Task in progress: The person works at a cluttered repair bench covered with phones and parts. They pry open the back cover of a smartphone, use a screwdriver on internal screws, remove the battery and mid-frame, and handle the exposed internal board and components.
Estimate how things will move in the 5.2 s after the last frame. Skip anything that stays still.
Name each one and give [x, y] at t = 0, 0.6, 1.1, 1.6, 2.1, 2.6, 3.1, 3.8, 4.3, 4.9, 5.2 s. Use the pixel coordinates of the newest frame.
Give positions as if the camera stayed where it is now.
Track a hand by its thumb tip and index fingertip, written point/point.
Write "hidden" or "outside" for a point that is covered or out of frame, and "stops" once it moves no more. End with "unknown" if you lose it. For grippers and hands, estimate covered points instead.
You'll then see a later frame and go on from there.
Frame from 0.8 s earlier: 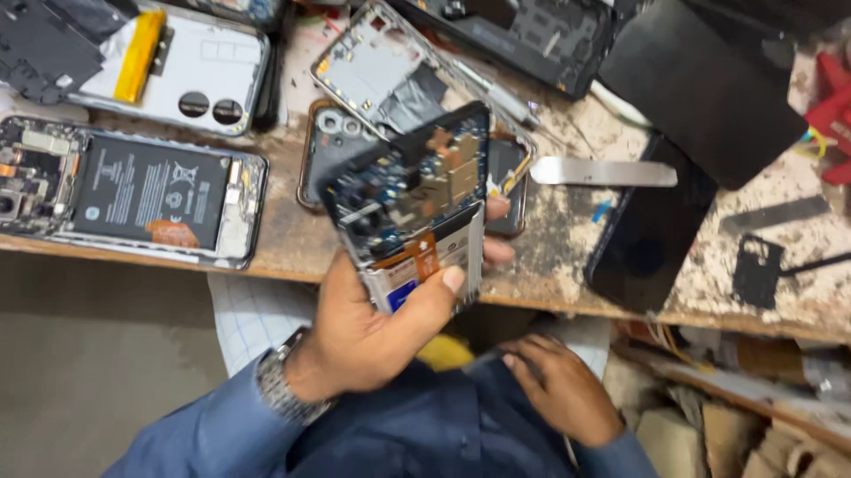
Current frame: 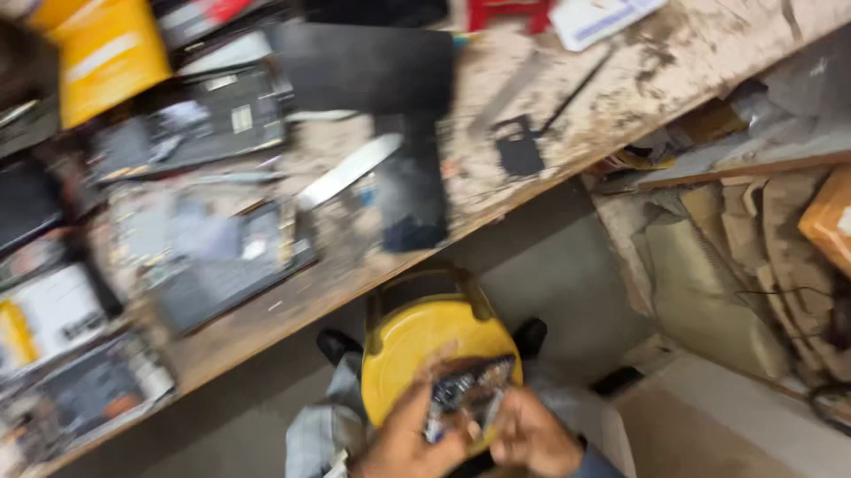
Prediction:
opened Samsung phone with exposed blue board and battery: [468, 398] [567, 371] [568, 356] [573, 363] [566, 353] [548, 344] [454, 276] [360, 229] [384, 265] [325, 290] [319, 280]
black flex ribbon cable: hidden hidden hidden hidden hidden hidden hidden hidden [368, 296] [376, 257] [384, 251]
left hand: [460, 419]/[460, 357] [414, 261]/[408, 245] [408, 253]/[404, 234] [398, 253]/[397, 236] [405, 241]/[405, 223] [385, 308]/[388, 287] [372, 391]/[383, 371] [325, 306]/[320, 290] [287, 303]/[365, 239] [336, 280]/[302, 241] [331, 270]/[299, 234]
right hand: [490, 431]/[461, 385] [546, 358]/[547, 350] [448, 250]/[454, 243] [445, 261]/[451, 252] [450, 249]/[456, 240] [547, 367]/[543, 346] [467, 305]/[468, 225] [385, 249]/[384, 244] [414, 265]/[410, 263] [425, 245]/[428, 244] [429, 248]/[438, 244]

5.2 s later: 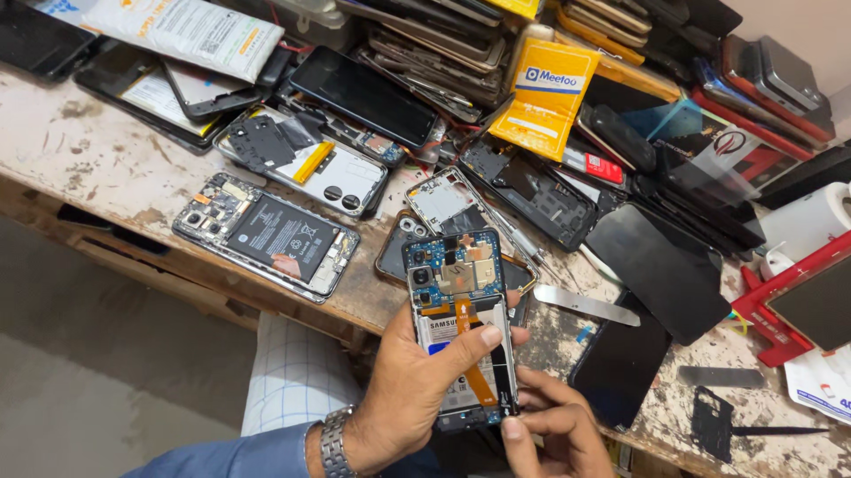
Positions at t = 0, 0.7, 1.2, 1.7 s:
opened Samsung phone with exposed blue board and battery: [460, 329] [453, 327] [460, 356] [478, 376]
black flex ribbon cable: [500, 372] [503, 362] [610, 406] [497, 400]
left hand: [488, 332]/[487, 282] [480, 331]/[478, 286] [486, 363]/[489, 318] [502, 392]/[509, 344]
right hand: [510, 418]/[523, 423] [530, 407]/[541, 409] [644, 411]/[644, 387] [540, 347]/[561, 299]

